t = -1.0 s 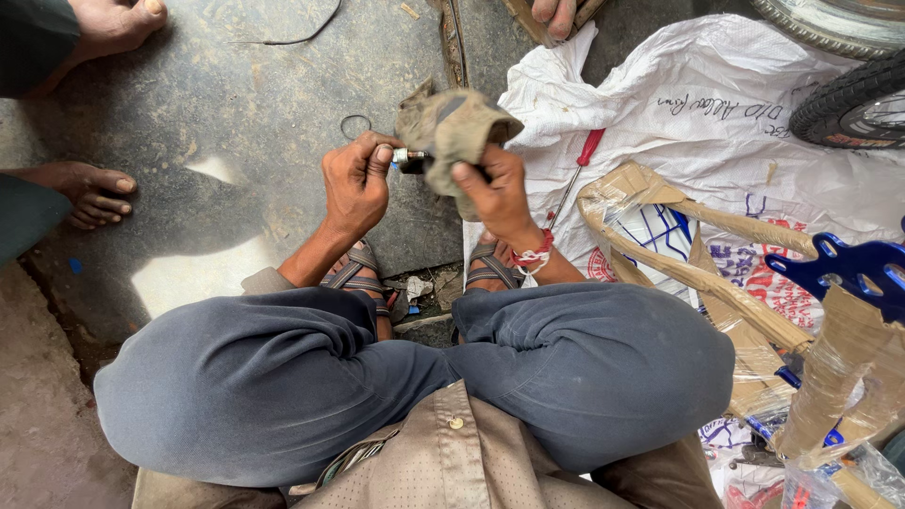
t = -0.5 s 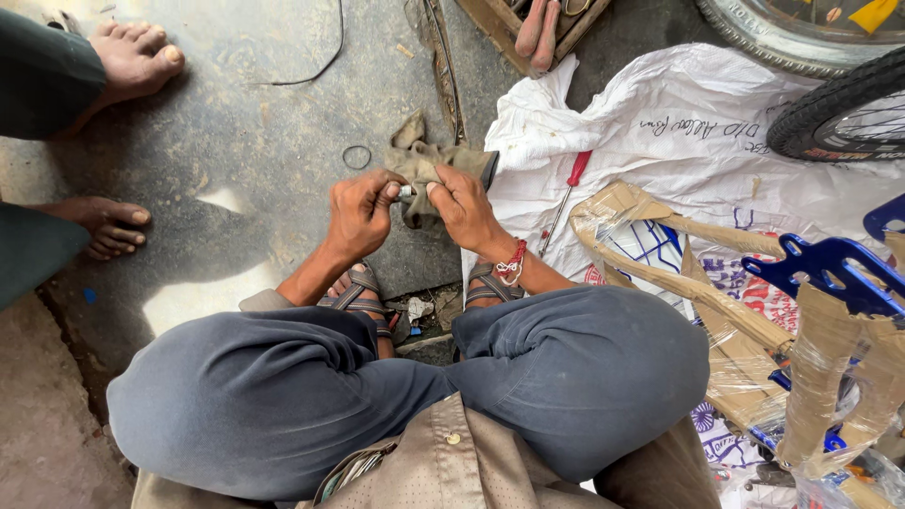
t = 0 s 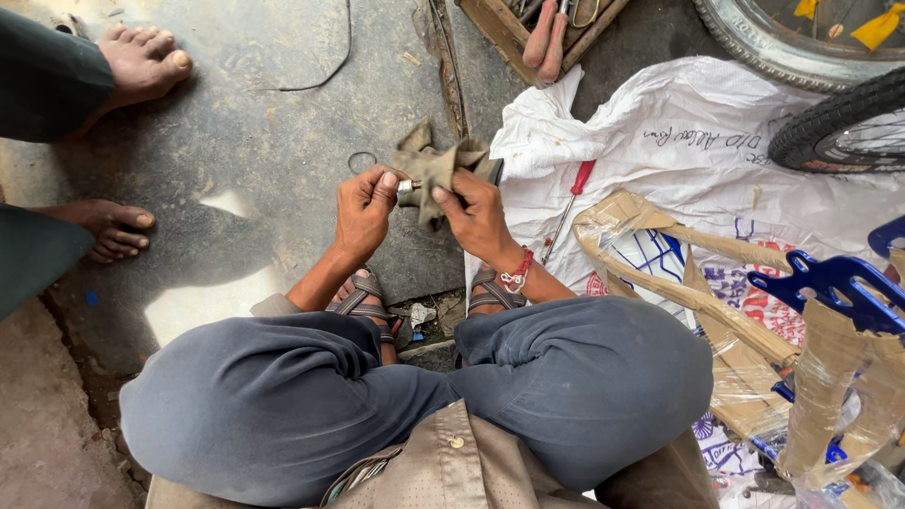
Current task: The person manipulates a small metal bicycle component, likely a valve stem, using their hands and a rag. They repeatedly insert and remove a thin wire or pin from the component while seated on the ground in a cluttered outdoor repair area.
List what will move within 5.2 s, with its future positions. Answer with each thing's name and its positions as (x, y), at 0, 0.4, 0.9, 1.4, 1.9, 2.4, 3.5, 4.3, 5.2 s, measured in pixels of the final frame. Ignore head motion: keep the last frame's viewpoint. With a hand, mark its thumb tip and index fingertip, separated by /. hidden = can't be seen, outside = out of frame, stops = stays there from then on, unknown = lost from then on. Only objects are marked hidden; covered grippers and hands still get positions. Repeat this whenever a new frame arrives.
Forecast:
small metal spark plug: (403, 185) (411, 194) (400, 186) (411, 202) (412, 197) (412, 194) (406, 195) (388, 190) (440, 214)
left hand: (396, 170)/(408, 182) (412, 196)/(407, 189) (386, 173)/(398, 204) (405, 189)/(404, 214) (408, 194)/(406, 202) (407, 188)/(402, 197) (416, 200)/(412, 187) (384, 169)/(401, 177) (453, 232)/(451, 216)
right hand: (420, 178)/(424, 175) (430, 184)/(449, 186) (448, 166)/(453, 168) (430, 197)/(443, 199) (437, 168)/(433, 170) (427, 185)/(424, 189) (431, 196)/(425, 181) (425, 145)/(442, 128) (364, 193)/(438, 38)

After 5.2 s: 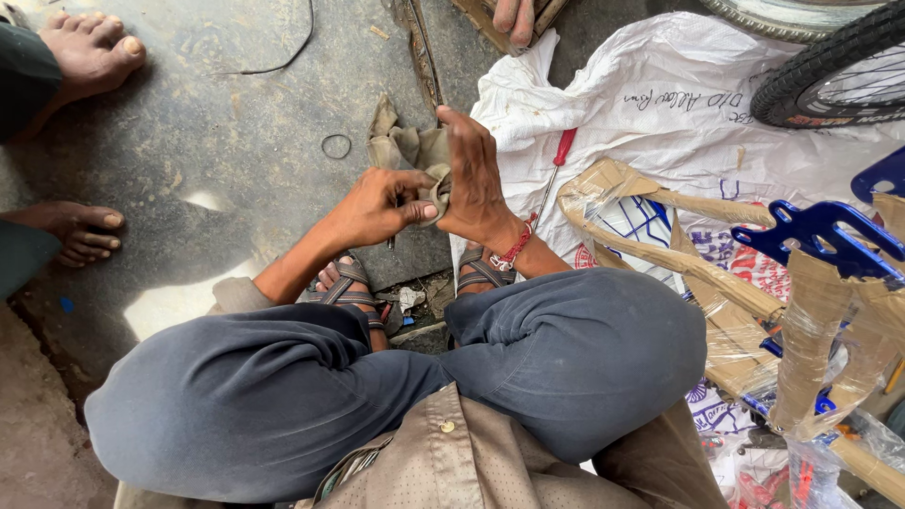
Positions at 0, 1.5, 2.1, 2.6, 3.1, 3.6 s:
small metal spark plug: (421, 195) (355, 137) (35, 81) (306, 130) (304, 145) (301, 146)
dark gray sandpaper sheet: hidden outside outside outside (678, 60) (664, 45)
left hand: (436, 212)/(433, 196) (377, 121)/(379, 121) outside/(53, 16) (325, 42)/(326, 80) (321, 68)/(318, 105) (320, 66)/(314, 105)
right hand: (332, 175)/outside (439, 122)/(421, 69) (532, 37)/outside outside (629, 20)/outside outside

